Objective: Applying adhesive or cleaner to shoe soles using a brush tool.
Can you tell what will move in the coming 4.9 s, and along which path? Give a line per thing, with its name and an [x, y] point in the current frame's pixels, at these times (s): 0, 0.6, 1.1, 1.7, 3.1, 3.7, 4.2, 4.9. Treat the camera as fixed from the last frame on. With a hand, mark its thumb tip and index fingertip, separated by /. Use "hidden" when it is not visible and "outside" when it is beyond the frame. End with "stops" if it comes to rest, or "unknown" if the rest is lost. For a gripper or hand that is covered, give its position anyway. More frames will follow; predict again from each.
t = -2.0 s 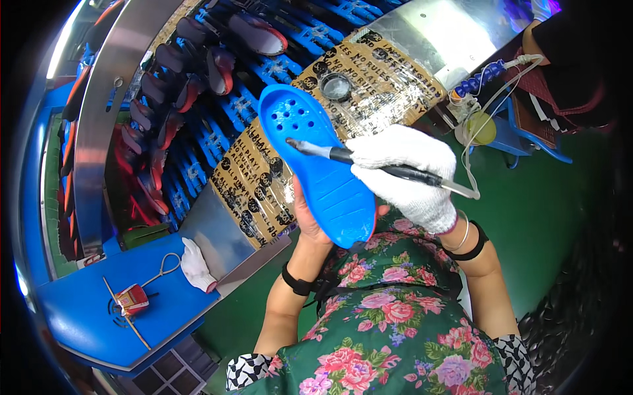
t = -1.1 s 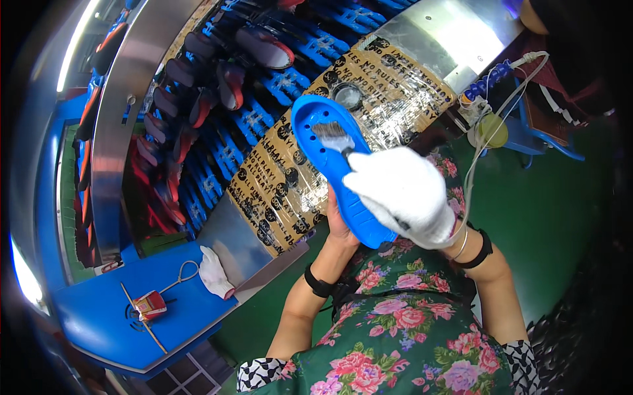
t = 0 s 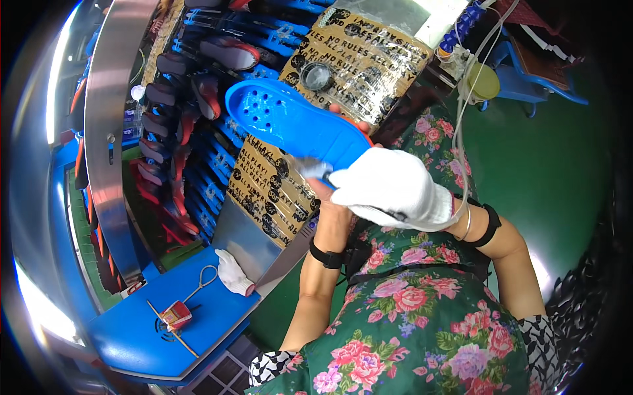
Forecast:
glue brush with feed tube: [334, 178] [349, 181] [347, 190] [348, 187] [373, 137] [373, 107] [363, 109] [383, 76]
blue shoe sole with orange edge: [302, 130] [290, 127] [292, 111] [324, 112] [295, 116] [105, 54] [91, 60] [88, 75]
left hand: [284, 152]/[336, 106] [262, 148]/[316, 102] [257, 143]/[324, 99] [272, 138]/[337, 109] [255, 150]/[296, 108] [79, 90]/[111, 42] [81, 57]/[91, 50] unknown
right hand: [357, 199]/[341, 192] [368, 201]/[357, 195] [364, 196]/[363, 188] [378, 208]/[356, 208] [398, 145]/[389, 128] [387, 105]/[382, 95] [375, 105]/[368, 97] [398, 79]/[392, 71]

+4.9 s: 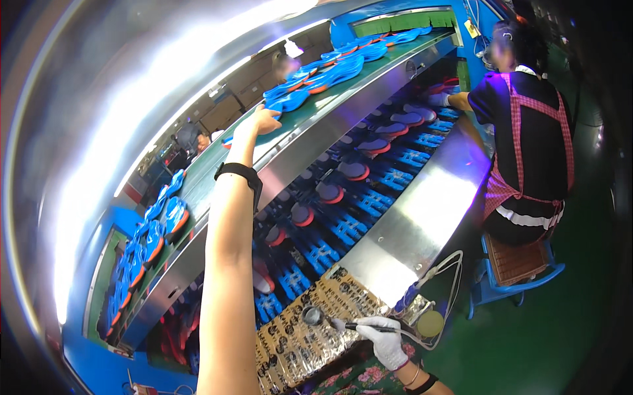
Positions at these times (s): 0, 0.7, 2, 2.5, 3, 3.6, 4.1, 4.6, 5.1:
glue brush with feed tube: [351, 326] [341, 326] [281, 348] [285, 354] [279, 352] [283, 358] [284, 370] [287, 373] [288, 380]
blue shoe sole with orange edge: [237, 136] [245, 128] [304, 369] [296, 360] [289, 356] [295, 364] [292, 357] [283, 359] [273, 353]
left hand: [280, 128]/[279, 115] [247, 137]/[231, 125] [281, 356]/[313, 349] [265, 349]/[290, 332] [270, 360]/[300, 341] [267, 359]/[299, 341] [267, 356]/[304, 344] [252, 356]/[297, 343] [248, 353]/[291, 347]
right hand: [360, 329]/[358, 323] [351, 329]/[348, 324] [290, 353]/[288, 343] [296, 362]/[293, 352] [288, 373]/[277, 363] [295, 373]/[290, 366] [294, 386]/[287, 382] [301, 384]/[295, 378] [298, 394]/[292, 388]

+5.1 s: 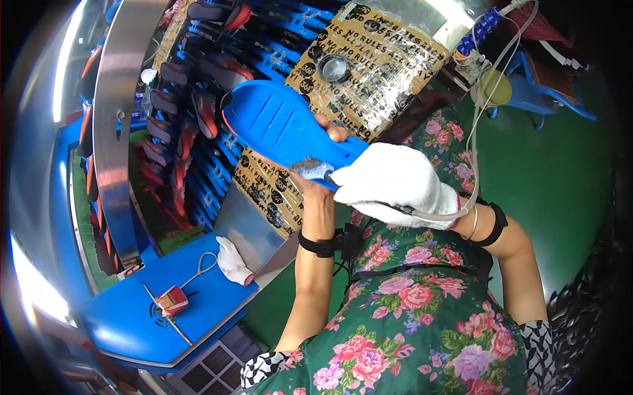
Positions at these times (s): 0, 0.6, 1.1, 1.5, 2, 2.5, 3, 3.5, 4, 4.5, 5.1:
glue brush with feed tube: [333, 177] [347, 177] [351, 198] [351, 203] [350, 208] [363, 122] [367, 156] [365, 157] [322, 116] [331, 160] [343, 155]
blue shoe sole with orange edge: [292, 136] [286, 140] [292, 134] [318, 134] [348, 140] [350, 146] [355, 133] [336, 134] [343, 130] [331, 127] [310, 109]
left hand: [253, 159]/[316, 120] [243, 164]/[300, 120] [238, 141]/[298, 97] [257, 119]/[334, 96] [301, 102]/[354, 104] [328, 130]/[363, 120] [305, 142]/[346, 125] [301, 151]/[361, 110] [330, 156]/[364, 123] [319, 151]/[361, 109] [284, 136]/[336, 90]
right hand: [354, 200]/[346, 191] [368, 199]/[363, 190] [370, 216]/[365, 211] [371, 225]/[360, 219] [376, 221]/[367, 217] [385, 129]/[378, 115] [389, 177]/[381, 163] [389, 178]/[381, 166] [357, 165]/[326, 149] [366, 186]/[348, 174] [359, 183]/[346, 174]

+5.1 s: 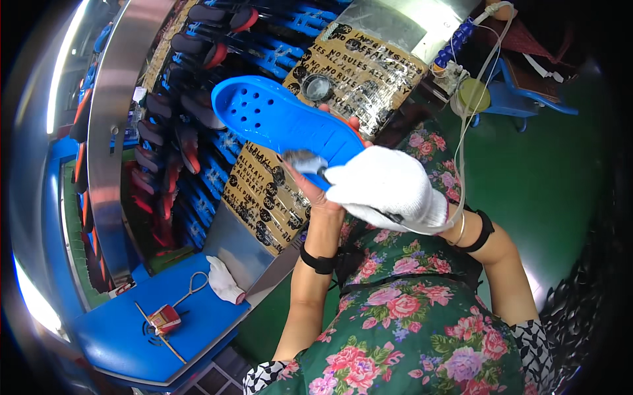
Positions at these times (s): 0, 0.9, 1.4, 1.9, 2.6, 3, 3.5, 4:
glue brush with feed tube: [326, 172] [343, 191] [345, 201] [345, 222] [338, 113] [338, 192] [387, 108] [359, 129]
blue shoe sole with orange edge: [295, 128] [291, 123] [318, 117] [336, 122] [322, 123] [307, 123] [71, 113] [76, 80]
left hand: [270, 156]/[319, 109] [258, 155]/[313, 108] [266, 139]/[330, 101] [282, 142]/[347, 118] [285, 141]/[339, 115] [277, 146]/[324, 114] [58, 200]/[76, 74] [72, 93]/[85, 72]
right hand: [343, 198]/[330, 190] [366, 211]/[357, 206] [365, 225]/[351, 221] [376, 234]/[361, 232] [365, 125]/[357, 115] [364, 204]/[351, 203] [404, 112]/[402, 98] [372, 127]/[367, 118]

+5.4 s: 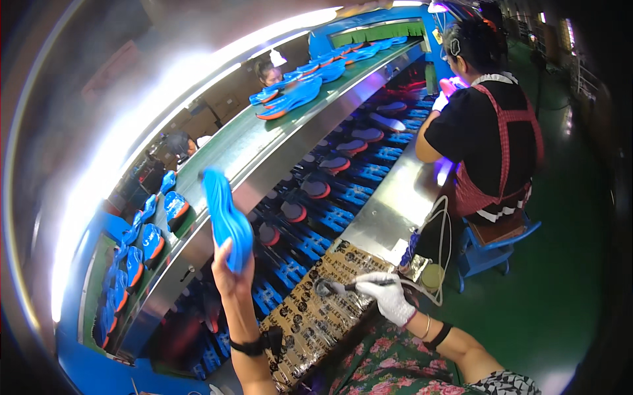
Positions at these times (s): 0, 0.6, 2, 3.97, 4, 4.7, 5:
glue brush with feed tube: [351, 286] [313, 305] [310, 334] [331, 353] [330, 356] [333, 362] [348, 337]
blue shoe sole with orange edge: [228, 219] [323, 329] [311, 326] [301, 318] [301, 318] [320, 320] [313, 313]
left hand: [222, 241]/[222, 221] [290, 331]/[328, 309] [287, 337]/[303, 317] [263, 321]/[301, 304] [264, 320]/[302, 304] [285, 305]/[337, 309] [290, 304]/[330, 299]
right hand: [360, 286]/[357, 281] [325, 307]/[319, 298] [328, 342]/[318, 339] [344, 363]/[339, 360] [344, 365]/[340, 361] [349, 372]/[337, 370] [358, 335]/[354, 331]

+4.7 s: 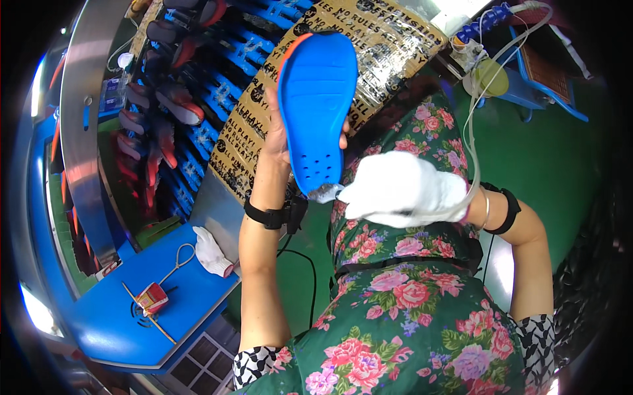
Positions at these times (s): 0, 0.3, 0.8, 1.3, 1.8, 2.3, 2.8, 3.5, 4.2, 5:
glue brush with feed tube: [342, 194] [368, 147] [364, 120] [331, 111] [308, 136] [336, 109] [331, 154] [347, 188] [354, 196] [361, 121]
blue shoe sole with orange edge: [316, 114] [303, 102] [318, 146] [328, 133] [327, 129] [314, 123] [289, 97] [287, 99] [316, 94] [326, 77]
left hand: [253, 91]/[343, 89] [261, 88]/[331, 73] [269, 160]/[323, 134] [285, 151]/[356, 115] [305, 152]/[344, 118] [295, 140]/[329, 102] [268, 120]/[319, 73] [252, 124]/[315, 70] [264, 125]/[349, 83] [274, 94]/[335, 71]
right hand: [367, 214]/[350, 212] [386, 146]/[379, 136] [384, 117]/[377, 106] [362, 129]/[361, 113] [345, 161]/[325, 145] [364, 142]/[357, 126] [358, 177]/[346, 166] [375, 199]/[370, 189] [378, 207]/[377, 200] [387, 128]/[382, 116]

